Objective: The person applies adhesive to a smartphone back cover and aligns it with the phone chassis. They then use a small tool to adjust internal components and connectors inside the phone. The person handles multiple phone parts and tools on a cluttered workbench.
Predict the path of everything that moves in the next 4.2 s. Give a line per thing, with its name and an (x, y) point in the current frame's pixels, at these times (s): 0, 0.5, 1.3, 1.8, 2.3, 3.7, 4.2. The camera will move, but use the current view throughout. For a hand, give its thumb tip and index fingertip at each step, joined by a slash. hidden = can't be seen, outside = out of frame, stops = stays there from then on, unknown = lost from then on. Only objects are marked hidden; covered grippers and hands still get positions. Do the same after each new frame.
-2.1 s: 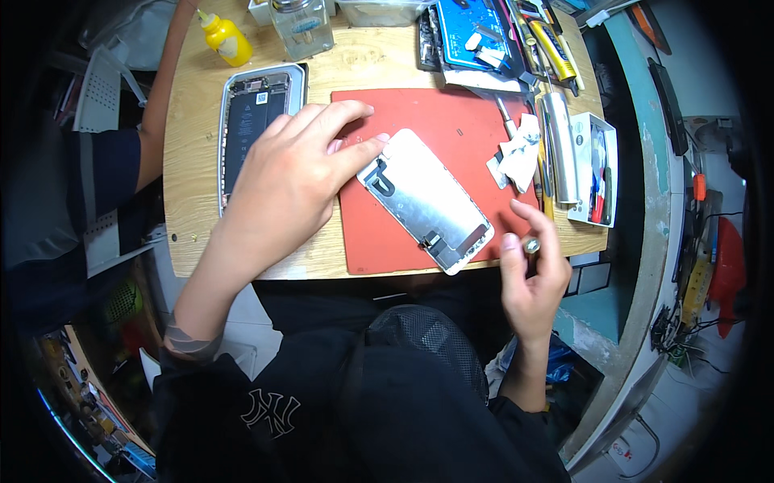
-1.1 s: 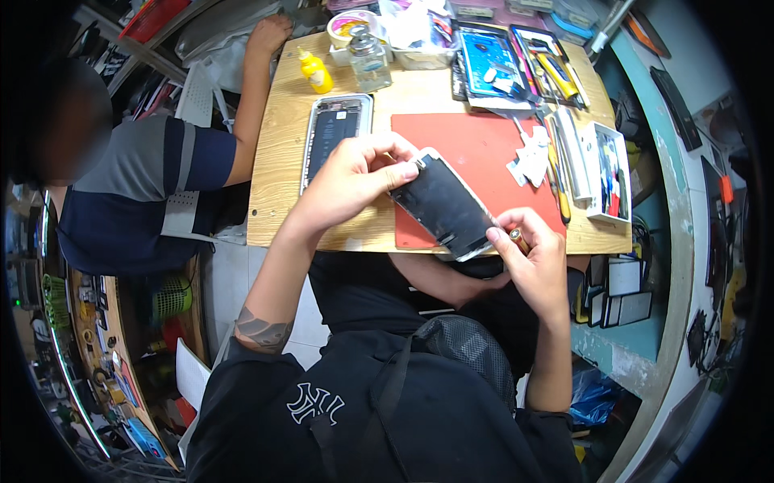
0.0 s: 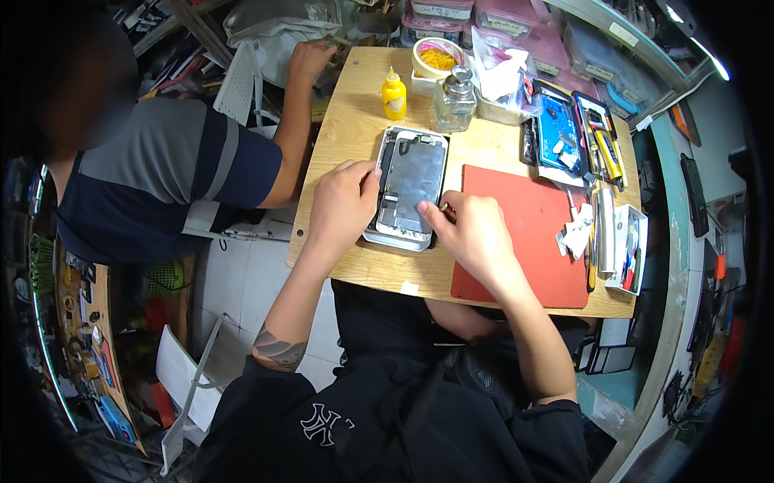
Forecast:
white phone screen assembly with metal backplate: (411, 184) (407, 187) (346, 184) (392, 195) (429, 202) (393, 200) (393, 200)
open phone chassis in a pale holder: (399, 239) (393, 242) (339, 238) (364, 189) (380, 251) stops
white tray with black rim: (449, 165) (449, 165) (420, 196) (516, 237) (519, 237) (517, 239) (507, 229)
black smartphone with white label: hidden hidden (427, 196) (517, 232) (523, 231) (531, 223) (566, 230)
brass precision screwdriver: (447, 210) (440, 211) (458, 211) (550, 244) (530, 284) (554, 259) hidden
left hand: (374, 172)/(372, 172) (365, 174)/(364, 169) (308, 174)/(310, 169) (344, 175)/(341, 170) (433, 226)/(419, 181) (498, 268)/(503, 246) (494, 247)/(476, 242)
right hand: (423, 204)/(447, 218) (421, 212)/(447, 219) (455, 217)/(468, 219) (553, 250)/(559, 249) (512, 280)/(554, 250) (534, 260)/(563, 234) (597, 262)/(580, 260)

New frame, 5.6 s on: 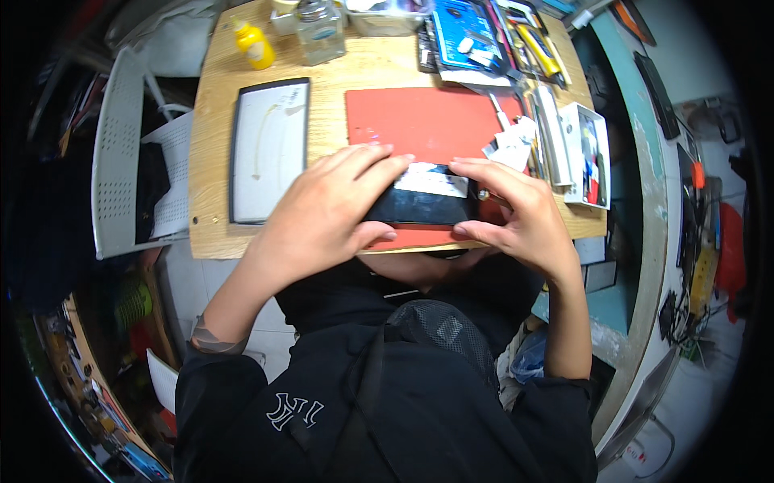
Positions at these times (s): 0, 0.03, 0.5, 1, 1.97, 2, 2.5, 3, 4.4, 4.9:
black smartphone with white label: (417, 194) (418, 194) (416, 191) (418, 188) (448, 211) (445, 208) (430, 195) (392, 191) (364, 196) (392, 197)
brass precision screwdriver: (486, 196) (489, 196) (517, 137) (450, 195) stops
brass precision screwdriver with purple ring: hidden hidden hidden hidden hidden hidden hidden (471, 209) (413, 181) (446, 165)
left hand: (381, 231)/(403, 164) (381, 229)/(404, 162) (394, 150)/(383, 149) (386, 146)/(385, 145) (416, 184)/(427, 175) (420, 177)/(426, 169) (434, 159)/(410, 156) (384, 142)/(387, 137) (363, 159)/(390, 93) (372, 180)/(371, 166)
right hand: (462, 233)/(458, 168) (463, 233)/(458, 169) (501, 144)/(507, 103) (533, 155)/(538, 147) (520, 132)/(525, 115) (508, 122)/(514, 103) (500, 99)/(525, 71) (441, 199)/(499, 164) (407, 194)/(395, 163) (457, 159)/(486, 163)

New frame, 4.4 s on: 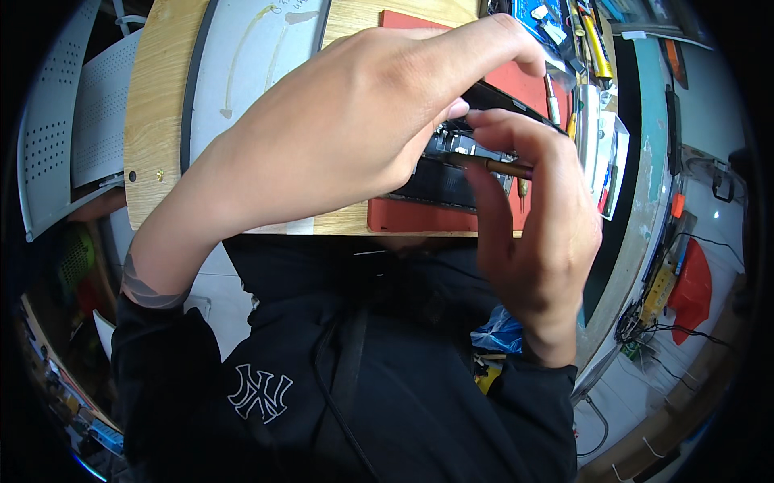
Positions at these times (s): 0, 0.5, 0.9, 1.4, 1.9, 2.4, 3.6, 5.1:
brass precision screwdriver with purple ring: (496, 165) (541, 162) (527, 154) (517, 152) (511, 130) (518, 140) (529, 137) (528, 160)
left hand: (456, 124)/(518, 54) (428, 143)/(435, 125) (450, 116)/(451, 94) (465, 111)/(461, 97) (463, 112)/(469, 92) (438, 117)/(434, 103) (459, 112)/(449, 94) (444, 146)/(443, 132)
right hand: (473, 174)/(488, 140) (559, 161)/(586, 179) (503, 136)/(534, 153) (493, 130)/(521, 146) (479, 124)/(498, 93) (504, 135)/(516, 104) (486, 119)/(509, 106) (549, 150)/(565, 136)

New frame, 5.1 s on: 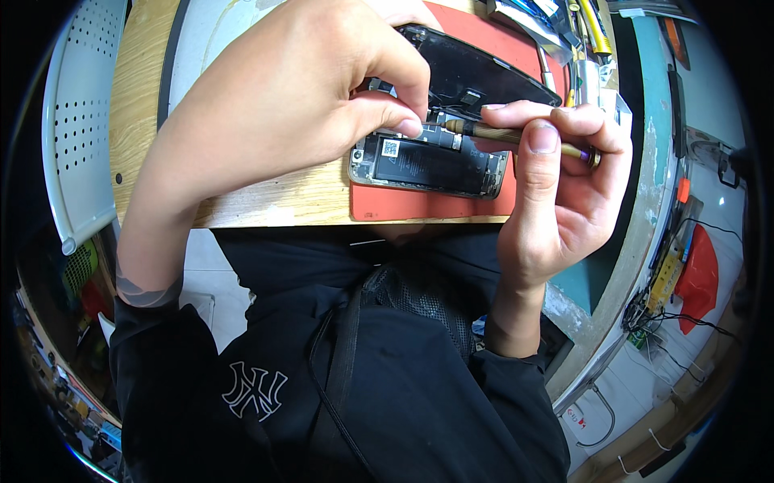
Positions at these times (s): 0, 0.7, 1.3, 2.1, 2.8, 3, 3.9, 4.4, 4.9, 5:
brass precision screwdriver with purple ring: (518, 138) (513, 148) (515, 157) (497, 144) (544, 147) (527, 144) (519, 143) (518, 135) (543, 127) (536, 124)
left hand: (414, 125)/(413, 110) (439, 97)/(422, 72) (431, 97)/(414, 70) (421, 108)/(412, 87) (413, 103)/(405, 96) (419, 89)/(402, 85) (440, 88)/(413, 72) (421, 100)/(408, 85) (412, 116)/(416, 102) (412, 122)/(417, 106)
right hand: (541, 125)/(560, 109) (502, 129)/(519, 111) (485, 139)/(497, 125) (491, 144)/(504, 78) (542, 127)/(566, 109) (520, 122)/(538, 107) (503, 118)/(522, 103) (510, 135)/(516, 82) (560, 114)/(563, 83) (557, 112)/(560, 83)

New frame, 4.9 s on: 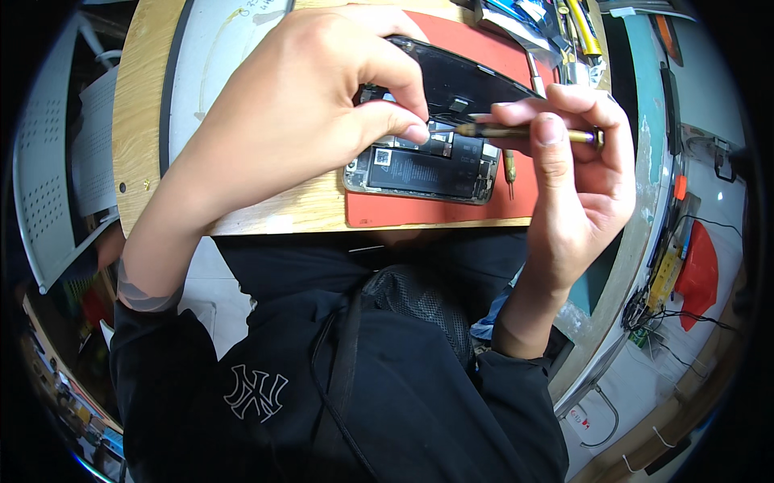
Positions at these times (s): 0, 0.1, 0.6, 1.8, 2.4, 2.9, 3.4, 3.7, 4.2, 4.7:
black smartphone with white label: (422, 161) (422, 161) (422, 161) (426, 161) (427, 161) (423, 161) (425, 160) (429, 162) (354, 132) (430, 161)
brass precision screwdriver with purple ring: (527, 133) (521, 130) (510, 128) (523, 139) (518, 171) (521, 173) (516, 162) (542, 158) (535, 158) (529, 159)
left hand: (402, 127)/(405, 113) (402, 132)/(406, 117) (407, 108)/(402, 102) (399, 127)/(409, 112) (399, 116)/(399, 105) (404, 108)/(398, 102) (397, 113)/(397, 105) (385, 117)/(391, 112) (344, 98)/(346, 96) (385, 120)/(389, 110)
right hand: (544, 119)/(547, 88) (541, 117)/(544, 89) (502, 111)/(521, 95) (539, 128)/(544, 108) (516, 160)/(529, 142) (501, 155)/(513, 132) (503, 158)/(515, 127) (552, 140)/(553, 117) (500, 120)/(515, 117) (534, 140)/(543, 120)

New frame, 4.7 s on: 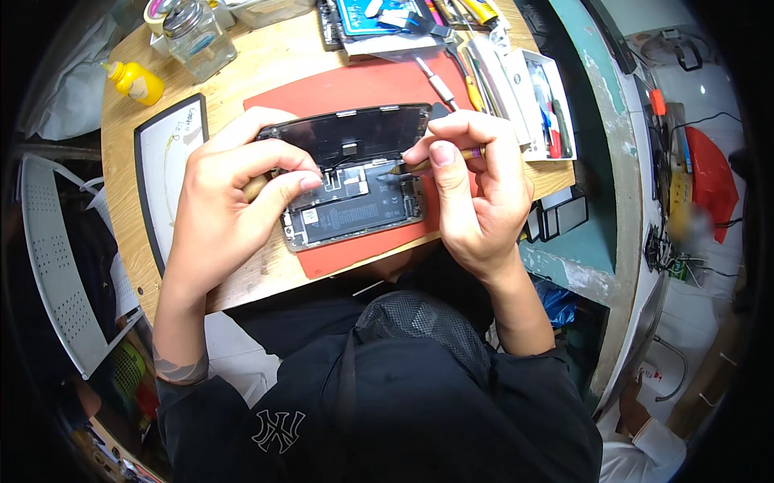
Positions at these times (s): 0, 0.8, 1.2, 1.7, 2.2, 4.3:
black smartphone with white label: (351, 203) (344, 205) (347, 203) (346, 203) (348, 203) (299, 171)
brass precision screwdriver with purple ring: (435, 162) (415, 173) (416, 163) (440, 150) (385, 146) hidden
left hand: (300, 185)/(299, 176) (300, 186)/(299, 177) (305, 184)/(301, 174) (308, 186)/(303, 178) (309, 187)/(301, 175) (267, 170)/(268, 160)
right hand: (435, 142)/(434, 119) (386, 162)/(392, 153) (408, 176)/(391, 142) (439, 140)/(439, 121) (389, 134)/(386, 107) (337, 190)/(346, 175)

